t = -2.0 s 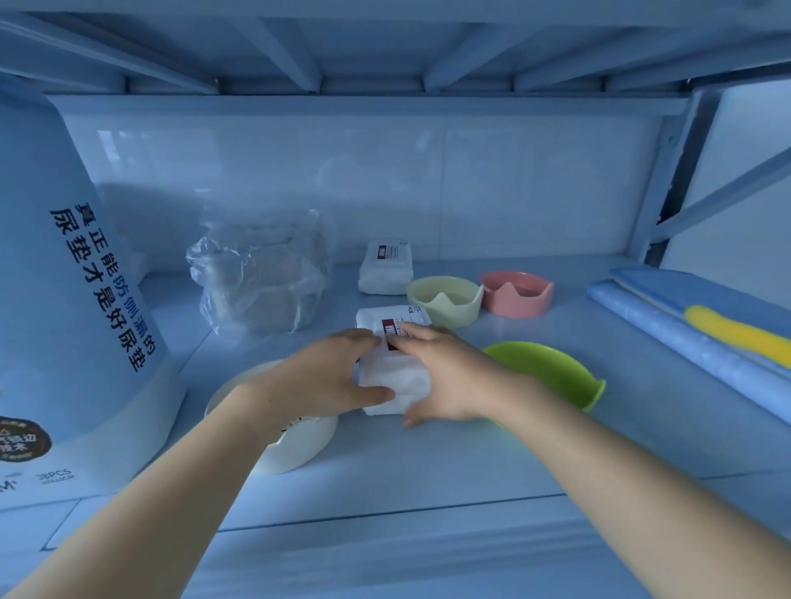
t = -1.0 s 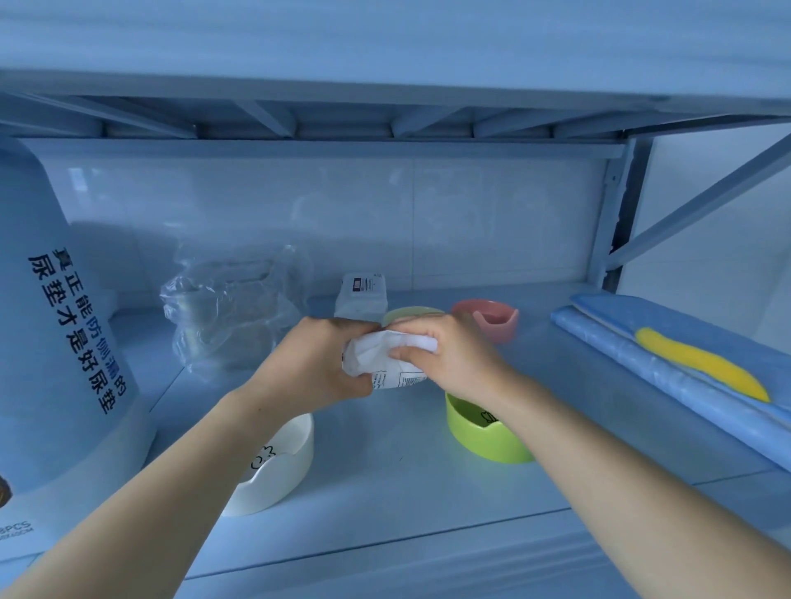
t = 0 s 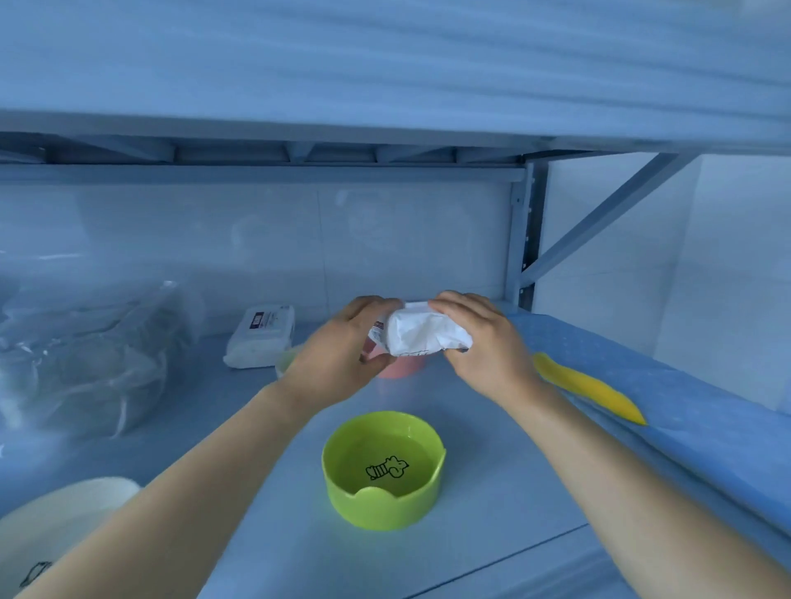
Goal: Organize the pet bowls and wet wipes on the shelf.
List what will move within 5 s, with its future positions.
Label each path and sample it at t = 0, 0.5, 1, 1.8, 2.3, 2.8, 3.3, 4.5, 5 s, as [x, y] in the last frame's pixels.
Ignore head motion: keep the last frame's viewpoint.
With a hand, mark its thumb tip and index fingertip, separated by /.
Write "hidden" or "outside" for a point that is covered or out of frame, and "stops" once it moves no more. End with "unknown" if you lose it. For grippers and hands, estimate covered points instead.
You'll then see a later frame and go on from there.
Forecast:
white wet wipes pack: [420, 330] [439, 321] [430, 322] [423, 328] [421, 325] [417, 314] [413, 319] stops
left hand: [390, 354]/[399, 303] [397, 373]/[413, 343] [403, 379]/[406, 381] [411, 343]/[416, 331] [400, 327]/[395, 335] [377, 322]/[371, 316] [287, 334]/[287, 326] [259, 374]/[279, 341] [259, 362]/[275, 333]
right hand: [455, 342]/[433, 304] [472, 337]/[450, 304] [459, 336]/[440, 306] [438, 331]/[430, 318] [447, 343]/[422, 325] [432, 336]/[413, 319] [345, 327]/[332, 319] [318, 371]/[314, 362] [320, 361]/[316, 353]

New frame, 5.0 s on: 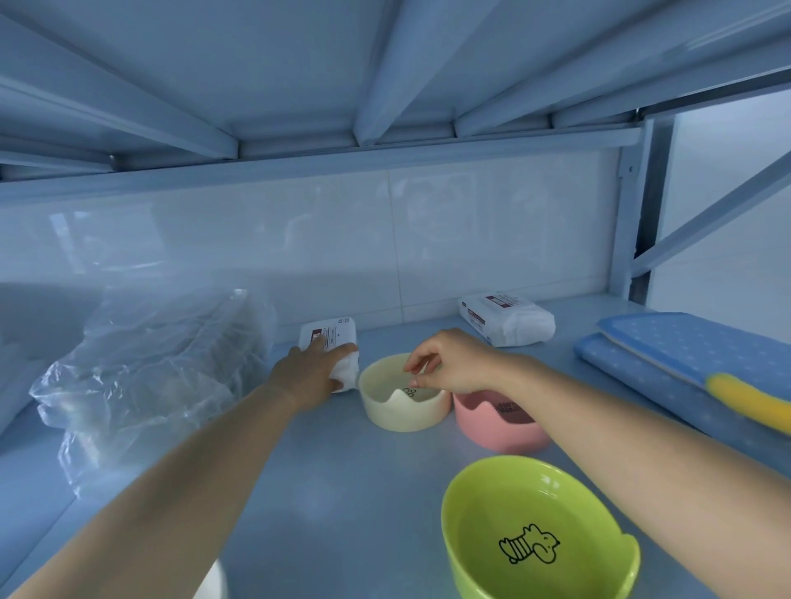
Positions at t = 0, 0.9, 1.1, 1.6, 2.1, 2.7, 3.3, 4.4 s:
white wet wipes pack: [330, 350] [502, 308] [513, 299] [526, 292] [524, 269] [511, 290] [501, 289] [508, 287]
left hand: [337, 379]/[352, 344] [496, 345]/[501, 276] [491, 316]/[493, 273] [497, 301]/[507, 261] [480, 309]/[495, 253] [484, 349]/[484, 318] [488, 367]/[493, 361] [403, 337]/[410, 335]
right hand: [410, 381]/[403, 371] [492, 329]/[505, 283] [510, 318]/[525, 263] [552, 301]/[526, 260] [567, 281]/[542, 255] [521, 307]/[511, 284] [526, 297]/[507, 285] [453, 313]/[443, 288]

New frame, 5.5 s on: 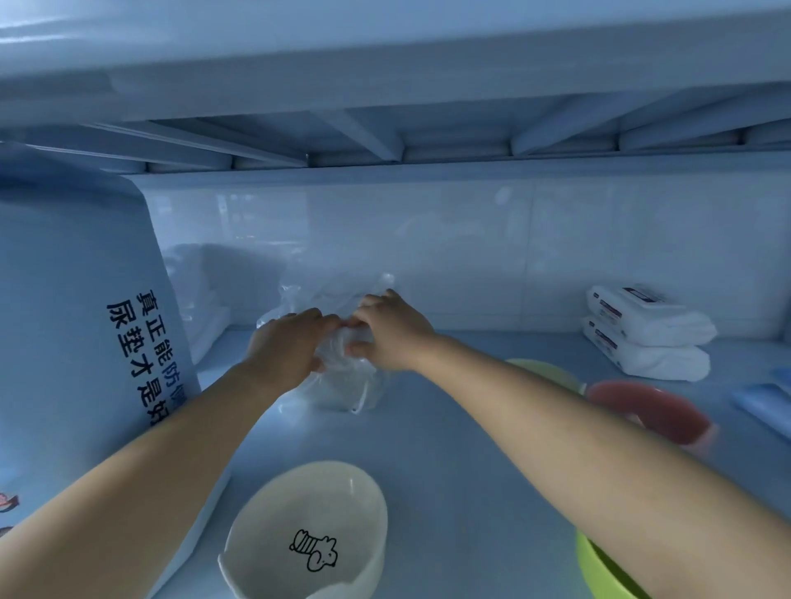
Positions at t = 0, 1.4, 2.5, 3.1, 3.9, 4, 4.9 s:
clear plastic bag of supplies: [334, 352] [474, 343] [569, 321] [585, 325] [574, 326] stops
cream pet bowl: [546, 374] [546, 374] [546, 374] [546, 374] [546, 374] [546, 374] [578, 425]
pink pet bowl: [651, 414] [651, 414] [651, 414] [651, 414] [651, 414] [651, 414] [703, 444]
left hand: [329, 356]/[342, 318] [468, 348]/[482, 305] [580, 338]/[592, 297] [577, 336]/[598, 299] [582, 366]/[606, 319] [595, 377]/[611, 339] [565, 447]/[562, 413]
right hand: [345, 346]/[350, 330] [557, 426]/[562, 423] [602, 346]/[604, 310] [623, 340]/[627, 311] [643, 340]/[630, 308] [656, 346]/[645, 314] [698, 469]/[685, 433]

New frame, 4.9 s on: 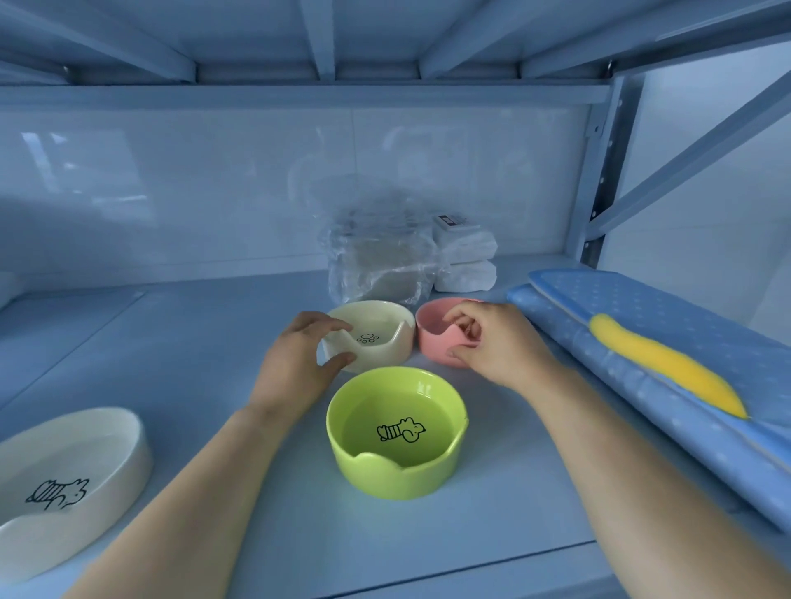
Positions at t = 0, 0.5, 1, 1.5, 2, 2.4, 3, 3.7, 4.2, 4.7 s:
cream pet bowl: [370, 335] [374, 332] [388, 330] [393, 330] stops
pink pet bowl: [450, 331] [456, 329] [467, 328] [469, 333] [475, 328] stops
left hand: [351, 354]/[349, 325] [360, 353]/[364, 325] [363, 351]/[378, 322] [359, 350]/[371, 317] [362, 349]/[371, 326] [366, 354]/[375, 325] [370, 347]/[379, 329] [372, 350]/[378, 317] [372, 346]/[371, 333] [374, 350]/[369, 331]
right hand: [452, 352]/[444, 326] [459, 347]/[449, 327] [475, 342]/[459, 316] [459, 332]/[443, 317] [483, 346]/[474, 332] [476, 329]/[465, 295] [486, 336]/[465, 309] [477, 334]/[461, 306] [481, 335]/[457, 309] [483, 336]/[457, 318]

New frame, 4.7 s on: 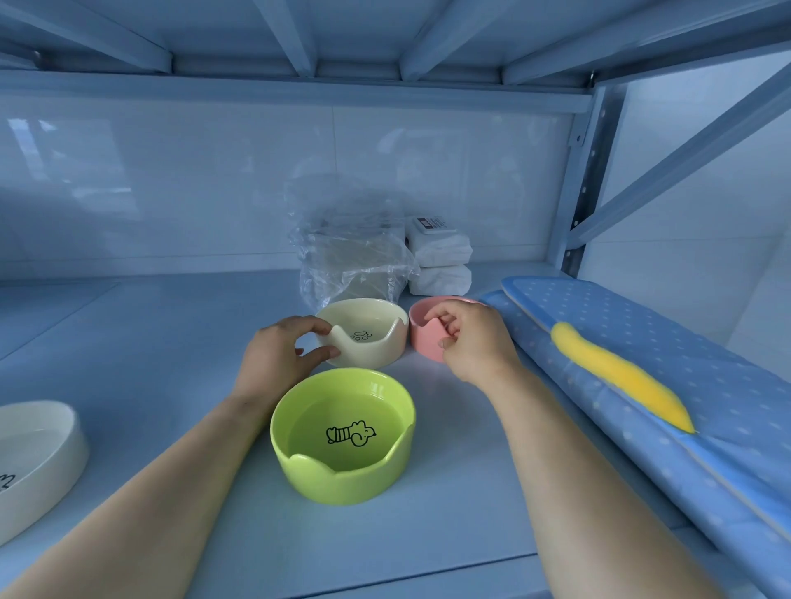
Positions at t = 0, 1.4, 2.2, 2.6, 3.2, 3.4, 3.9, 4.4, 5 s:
lime green pet bowl: [344, 435] [344, 435] [371, 394] [439, 282] [440, 293] [439, 293] [451, 284] [447, 299] [446, 303]
left hand: [335, 351]/[331, 331] [341, 331]/[349, 315] [333, 323]/[342, 317] [346, 341]/[356, 321] [353, 348]/[364, 324] [382, 325]/[391, 298] [435, 301]/[438, 282] [440, 310]/[446, 289] [455, 313]/[457, 294]
right hand: [447, 341]/[420, 322] [361, 412]/[357, 412] [389, 432]/[396, 414] [450, 310]/[454, 296] [446, 305]/[448, 290] [446, 304]/[449, 291] [466, 301]/[467, 289] [477, 311]/[471, 302] [469, 313]/[461, 303]

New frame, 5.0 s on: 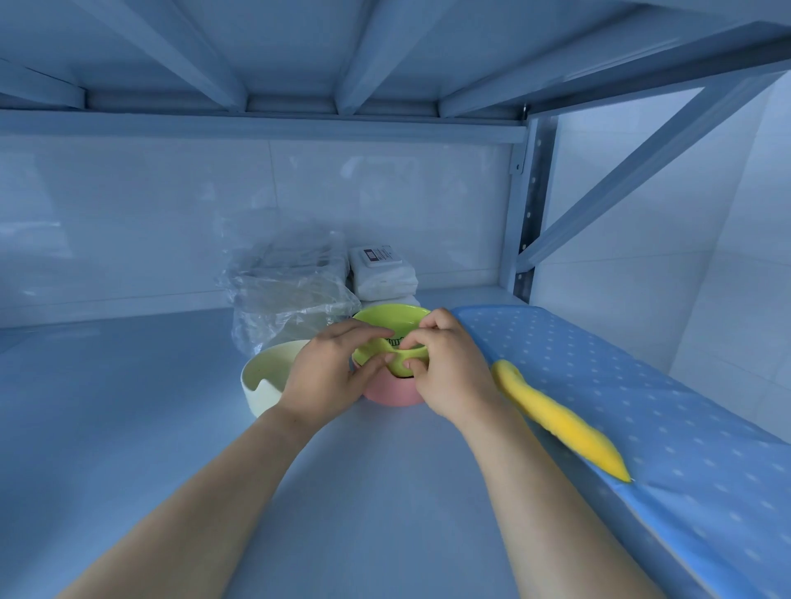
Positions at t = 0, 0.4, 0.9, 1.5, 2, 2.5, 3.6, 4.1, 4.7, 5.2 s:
clear plastic bag of supplies: [289, 291] [289, 291] [289, 291] [289, 291] [289, 291] [290, 283] [263, 290] stops
lime green pet bowl: [392, 338] [392, 339] [394, 339] [396, 335] [421, 330] stops
white pet bowl: outside outside outside outside outside outside outside outside outside [250, 331]
left hand: [391, 357]/[393, 334] [391, 368]/[391, 338] [391, 368]/[391, 332] [299, 383]/[296, 357] [238, 339]/[243, 306] [258, 304]/[261, 255] outside outside outside [240, 357]/[263, 335]
right hand: [408, 353]/[399, 343] [392, 370]/[399, 345] [394, 372]/[397, 338] [365, 371]/[361, 342] [296, 309]/[283, 276] [331, 293]/[318, 282] outside outside [25, 543]/[9, 533] [291, 348]/[285, 340]

